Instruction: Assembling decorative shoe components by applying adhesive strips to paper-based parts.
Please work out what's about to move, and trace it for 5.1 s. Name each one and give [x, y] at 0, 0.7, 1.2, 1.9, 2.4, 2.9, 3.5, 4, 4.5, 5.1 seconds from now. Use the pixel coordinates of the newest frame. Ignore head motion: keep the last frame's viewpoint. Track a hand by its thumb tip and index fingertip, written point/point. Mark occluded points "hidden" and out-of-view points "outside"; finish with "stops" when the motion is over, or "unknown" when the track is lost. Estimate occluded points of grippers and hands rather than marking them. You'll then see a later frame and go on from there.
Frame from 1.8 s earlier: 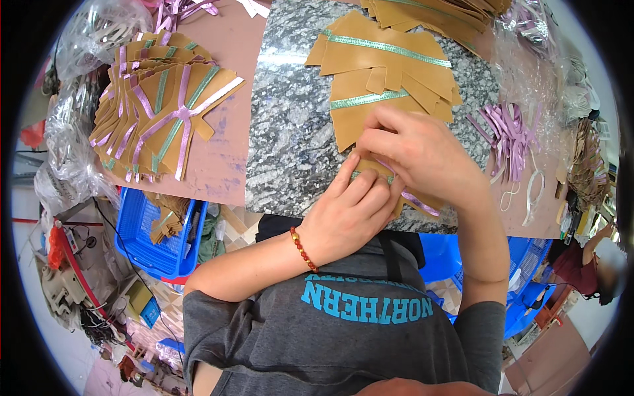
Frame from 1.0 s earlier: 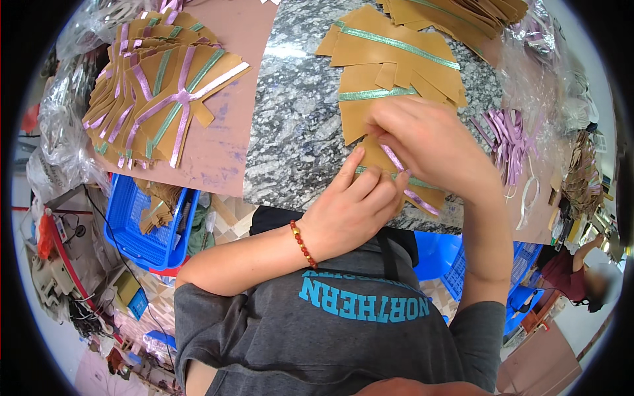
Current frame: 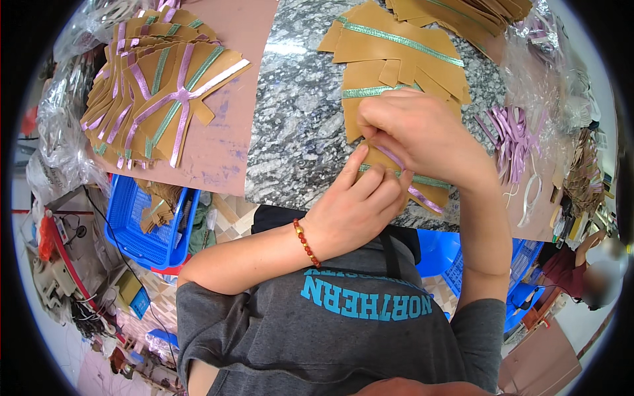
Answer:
tan shoe upper with green stripe: [404, 175] [407, 176] [398, 173] [394, 171] [400, 176] [389, 175] [381, 175] [372, 168] [388, 176] [407, 175]
purple X-shaped strip: [406, 174] [411, 174] [405, 170] [401, 174] [401, 176] [386, 162] [388, 155] [381, 148] [397, 174] [407, 176]
left hand: [387, 206]/[408, 175] [380, 209]/[406, 176] [378, 204]/[409, 185] [377, 205]/[404, 189] [354, 195]/[372, 186] [334, 168]/[348, 150] [341, 177]/[354, 145] [338, 176]/[347, 144] [344, 190]/[358, 176] [386, 187]/[409, 176]
right hand: [371, 138]/[380, 130] [430, 173]/[442, 161] [419, 213]/[432, 208] [433, 209]/[439, 208] [438, 207]/[449, 206] [366, 196]/[372, 187] [367, 201]/[378, 193] [363, 196]/[376, 188] [395, 178]/[404, 173] [430, 182]/[440, 177]

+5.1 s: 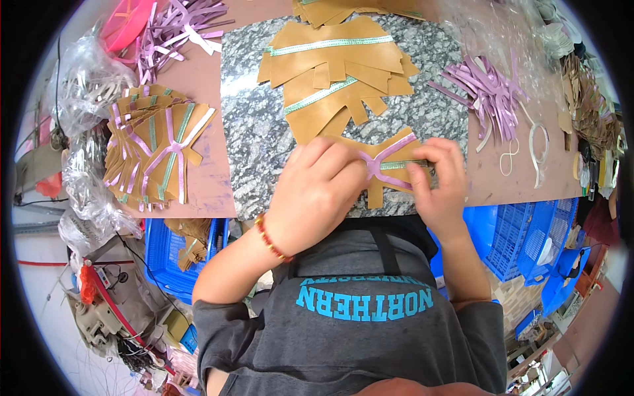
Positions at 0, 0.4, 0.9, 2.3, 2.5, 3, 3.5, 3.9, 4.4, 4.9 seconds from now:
tan shoe upper with green stripe: [372, 166] [386, 191] [167, 154] stops
purple X-shaped strip: [372, 166] [265, 156] [166, 154] stops
purple X-shaped strip: hidden hidden hidden [514, 83] [573, 119] [413, 184] [378, 189] [373, 186] stops
white adhesive tape roll: [539, 145] [539, 145] [539, 145] [539, 145] [557, 130] [537, 143] stops
left hand: [357, 183]/[371, 166] [335, 181]/[334, 170] [267, 96]/[264, 77] [484, 142]/[502, 112] [475, 140]/[488, 100] [400, 184]/[408, 131] [351, 200]/[352, 174] [348, 195]/[349, 188] stops
right hand: [409, 167]/[416, 158] [435, 168]/[442, 161] [413, 163]/[419, 159] [508, 88]/[512, 86] [561, 119]/[554, 110] [419, 182]/[417, 162] [385, 182]/[383, 157] [385, 179]/[385, 155] [387, 172]/[392, 154] [385, 174]/[391, 157]

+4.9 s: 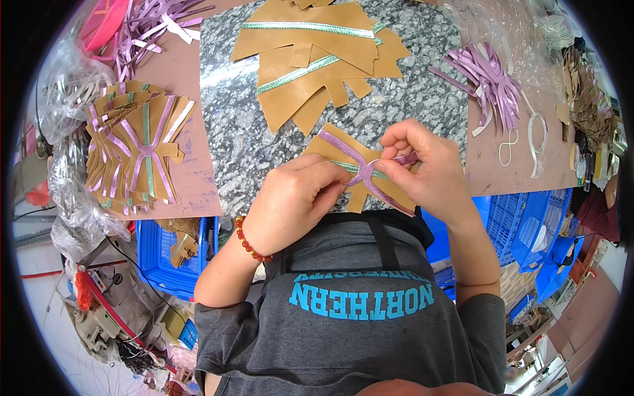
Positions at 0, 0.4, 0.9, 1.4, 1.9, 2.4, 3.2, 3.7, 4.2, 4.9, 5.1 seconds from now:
tan shoe upper with green stripe: [362, 171] [362, 171] [362, 178] [361, 180] [370, 176] [386, 167] [377, 169] [364, 160] [354, 158] [370, 166] [366, 170]
purple X-shaped strip: [365, 171] [365, 170] [368, 173] [371, 171] [370, 168] [370, 165] [360, 174] [350, 172] [344, 149] [365, 170] [365, 171]
left hand: [338, 187]/[346, 179] [337, 192]/[349, 179] [354, 207]/[373, 181] [353, 204]/[373, 182] [357, 205]/[376, 181] [363, 202]/[377, 182] [329, 222]/[342, 211] [276, 186]/[276, 172] [283, 187]/[278, 166] [292, 186]/[280, 170] [323, 188]/[329, 178]
right hand: [380, 163]/[387, 144] [379, 163]/[386, 145] [411, 191]/[413, 186] [412, 157]/[418, 157] [399, 135]/[396, 125] [349, 136]/[342, 130] [349, 128]/[351, 120] [342, 191]/[343, 181] [343, 192]/[346, 183] [396, 177]/[400, 170] [430, 192]/[435, 185]

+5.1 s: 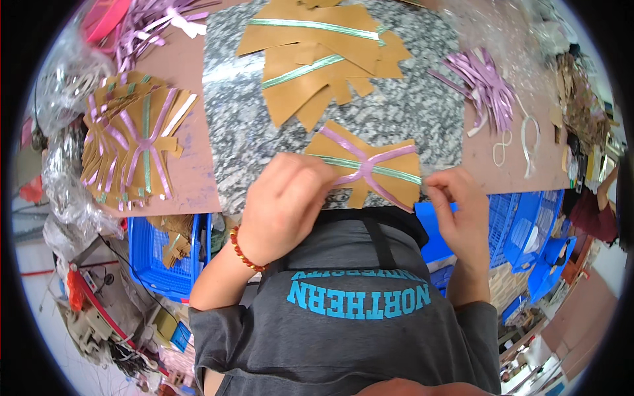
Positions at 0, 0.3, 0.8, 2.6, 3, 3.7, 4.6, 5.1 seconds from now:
tan shoe upper with green stripe: [364, 168] [366, 167] [371, 162] [359, 194] [330, 199] [138, 150] stops
purple X-shaped strip: [366, 167] [371, 164] [374, 163] [358, 194] [325, 204] [137, 150] stops
tan shoe upper with green stripe: [312, 31] [312, 31] [312, 31] [312, 31] [312, 31] [334, 26] [367, 159] [367, 159]
thin white rubber band: [501, 150] [501, 150] [501, 150] [501, 150] [501, 150] [501, 150] [506, 141] [539, 113]
left hand: [323, 185]/[330, 174] [357, 191]/[381, 178] [360, 174]/[378, 164] [295, 185]/[281, 169] [303, 196]/[305, 177] [317, 35]/[331, 9] [453, 143]/[487, 119] [463, 127]/[474, 95]
right hand: [427, 190]/[432, 183] [409, 210]/[412, 202] [407, 207]/[416, 203] [415, 137]/[422, 138] [386, 182]/[396, 174] [390, 178]/[396, 173] [486, 151]/[490, 154] [525, 115]/[525, 110]

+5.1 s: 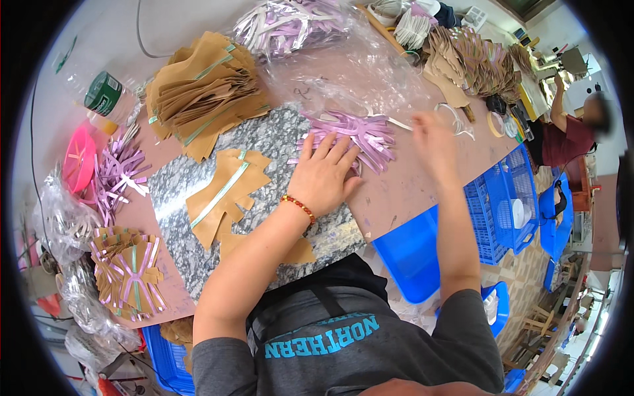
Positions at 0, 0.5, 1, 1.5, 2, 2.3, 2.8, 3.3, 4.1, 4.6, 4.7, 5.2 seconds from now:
purple X-shaped strip: hidden [362, 130] [282, 209] [327, 237] [318, 259] [319, 269] [295, 272] [321, 280] [321, 281] [315, 283] [319, 283] [301, 299]
white adhesive tape roll: [449, 120] [449, 120] [449, 120] [467, 109] [479, 155] [349, 255] [359, 208] [364, 230] [351, 239] [357, 259] [347, 245] [352, 274]
left hand: [358, 179]/[356, 147] [356, 175]/[356, 147] [278, 228]/[289, 214] [312, 234]/[323, 233] [314, 238]/[319, 236] [321, 249]/[324, 250] [299, 259]/[306, 258] [326, 263]/[331, 265] [313, 270]/[318, 264] [308, 273]/[313, 264] [311, 278]/[314, 270] [305, 281]/[312, 278]
right hand: [418, 126]/[418, 121] [378, 147]/[383, 140] [293, 247]/[284, 227] [458, 118]/[462, 111] [449, 151]/[460, 149] [330, 293]/[335, 278] [356, 216]/[357, 202] [341, 237]/[347, 200] [326, 261]/[325, 248] [325, 264]/[326, 265] [323, 267]/[326, 261] [317, 276]/[319, 279]

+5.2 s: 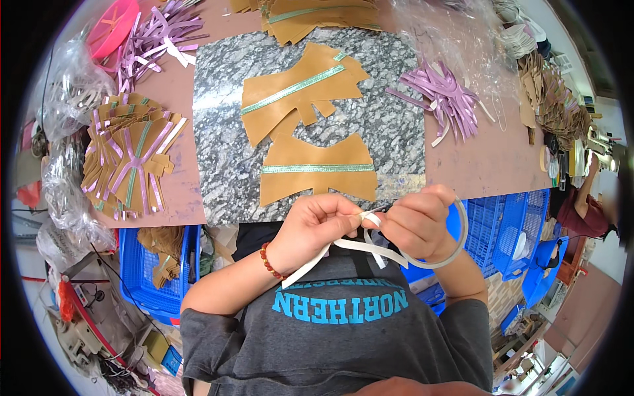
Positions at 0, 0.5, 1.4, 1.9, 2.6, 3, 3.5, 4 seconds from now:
purple X-shaped strip: [347, 241] [359, 230] [320, 154] [340, 157] [325, 200] [326, 172] [321, 172] [320, 171]
white adhesive tape roll: [433, 230] [422, 246] [518, 157] [498, 148] stops
left hand: [357, 222]/[366, 221] [355, 201]/[355, 206] [296, 118]/[307, 125] [301, 138]/[319, 145] [318, 206]/[316, 199] [312, 185]/[303, 170] [309, 188]/[308, 182] [309, 186]/[308, 181]
right hand: [376, 220]/[382, 224] [372, 240]/[379, 249] [500, 168]/[497, 166] [401, 182]/[417, 153] [336, 196]/[336, 191] [339, 166]/[343, 165] [333, 167]/[341, 167] [331, 164]/[340, 164]

